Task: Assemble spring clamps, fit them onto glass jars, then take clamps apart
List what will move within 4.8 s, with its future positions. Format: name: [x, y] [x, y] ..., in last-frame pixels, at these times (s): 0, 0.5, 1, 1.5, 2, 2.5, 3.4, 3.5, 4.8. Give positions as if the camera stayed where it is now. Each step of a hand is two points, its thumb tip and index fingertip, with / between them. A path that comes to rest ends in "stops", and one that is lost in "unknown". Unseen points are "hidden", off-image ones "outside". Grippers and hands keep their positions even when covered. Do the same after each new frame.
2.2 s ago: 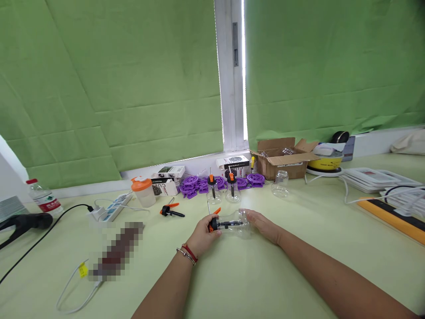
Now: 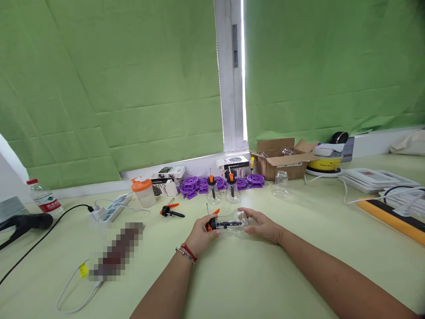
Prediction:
clear glass jar: [235, 222] [236, 223] [237, 223] [236, 222] [236, 218] [254, 206] [249, 190] stops
black and orange clamp top: [213, 223] [214, 223] [214, 223] [214, 223] [218, 215] [253, 194] [247, 178] stops
left hand: [222, 232]/[220, 217] [223, 232]/[221, 218] [223, 232]/[220, 217] [222, 231]/[221, 216] [221, 225]/[210, 201] [218, 223]/[209, 201] [217, 223]/[210, 202] [217, 223]/[210, 202] [176, 211]/[176, 206]
right hand: [246, 229]/[238, 210] [246, 224]/[238, 214] [246, 224]/[237, 215] [246, 223]/[238, 210] [240, 233]/[236, 205] [252, 215]/[256, 201] [246, 196]/[253, 186] [245, 195]/[253, 185] [271, 192]/[290, 183]

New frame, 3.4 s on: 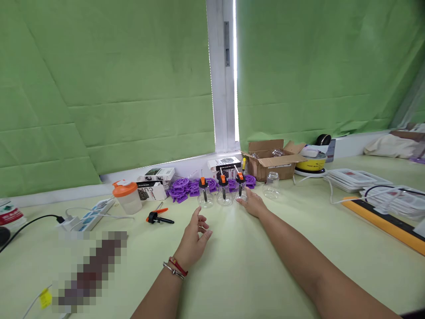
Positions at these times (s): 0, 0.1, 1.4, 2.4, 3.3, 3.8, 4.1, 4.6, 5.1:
clear glass jar: [272, 185] [272, 185] [272, 185] [270, 175] [230, 215] [228, 220] [226, 223] stops
black and orange clamp top: [156, 217] [156, 217] [161, 217] [166, 219] [184, 219] [188, 222] [200, 223] stops
left hand: [210, 230]/[202, 207] [209, 230]/[202, 208] [165, 218]/[164, 212] [167, 219]/[162, 213] [190, 222]/[186, 215] [195, 225]/[190, 217] [208, 227]/[203, 220] stops
right hand: [238, 198]/[245, 188] [238, 198]/[245, 187] [263, 194]/[281, 184] [261, 187]/[278, 176] [238, 226]/[232, 202] [239, 229]/[231, 204] [236, 234]/[227, 207] stops

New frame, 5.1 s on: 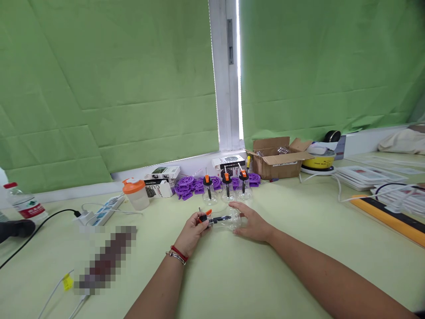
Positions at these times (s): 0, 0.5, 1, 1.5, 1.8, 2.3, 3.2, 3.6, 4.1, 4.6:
right hand: [237, 232]/[229, 205] [237, 232]/[229, 206] [237, 233]/[229, 207] [236, 229]/[231, 204] [235, 220]/[231, 207] [235, 223]/[231, 204] [236, 220]/[231, 208] [238, 211]/[233, 219] [238, 212]/[234, 205] [240, 228]/[234, 207]

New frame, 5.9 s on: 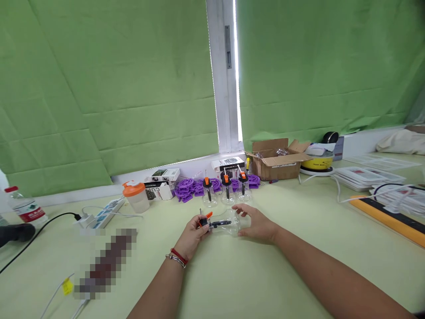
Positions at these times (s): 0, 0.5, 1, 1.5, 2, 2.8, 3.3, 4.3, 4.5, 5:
right hand: [240, 235]/[232, 208] [238, 230]/[232, 208] [239, 210]/[236, 221] [239, 211]/[234, 208] [240, 232]/[232, 209] [238, 212]/[233, 222] [238, 231]/[232, 205] [236, 214]/[235, 225] [237, 213]/[234, 224] [238, 223]/[232, 205]

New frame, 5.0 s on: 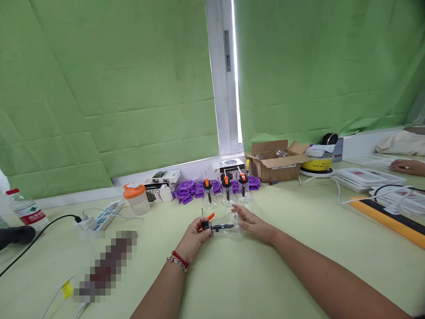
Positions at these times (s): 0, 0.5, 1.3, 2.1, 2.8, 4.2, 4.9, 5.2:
right hand: [238, 224]/[233, 207] [241, 237]/[232, 210] [237, 220]/[233, 225] [241, 239]/[230, 212] [236, 217]/[234, 225] [235, 221]/[232, 225] [237, 217]/[230, 213] [235, 236]/[230, 208]

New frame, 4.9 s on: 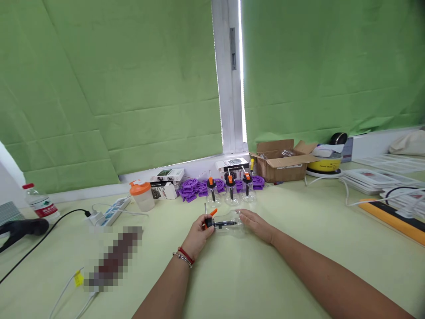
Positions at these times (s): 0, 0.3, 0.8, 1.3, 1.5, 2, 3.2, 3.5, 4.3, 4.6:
clear glass jar: [232, 222] [230, 221] [231, 222] [231, 222] [231, 221] [237, 216] [266, 192] stops
black and orange clamp top: [209, 221] [208, 220] [208, 220] [209, 221] [209, 220] [218, 216] [265, 177] stops
left hand: [217, 227]/[214, 219] [215, 224]/[213, 218] [215, 225]/[212, 219] [213, 226]/[213, 220] [213, 226]/[213, 219] [218, 224]/[207, 203] [201, 217]/[191, 204] [201, 226]/[191, 217] [204, 223]/[194, 215] [205, 222]/[195, 214]
right hand: [241, 215]/[234, 212] [239, 235]/[233, 206] [239, 232]/[233, 207] [238, 229]/[233, 207] [239, 229]/[234, 208] [240, 227]/[232, 205] [266, 201]/[273, 189] [259, 201]/[275, 185] unknown

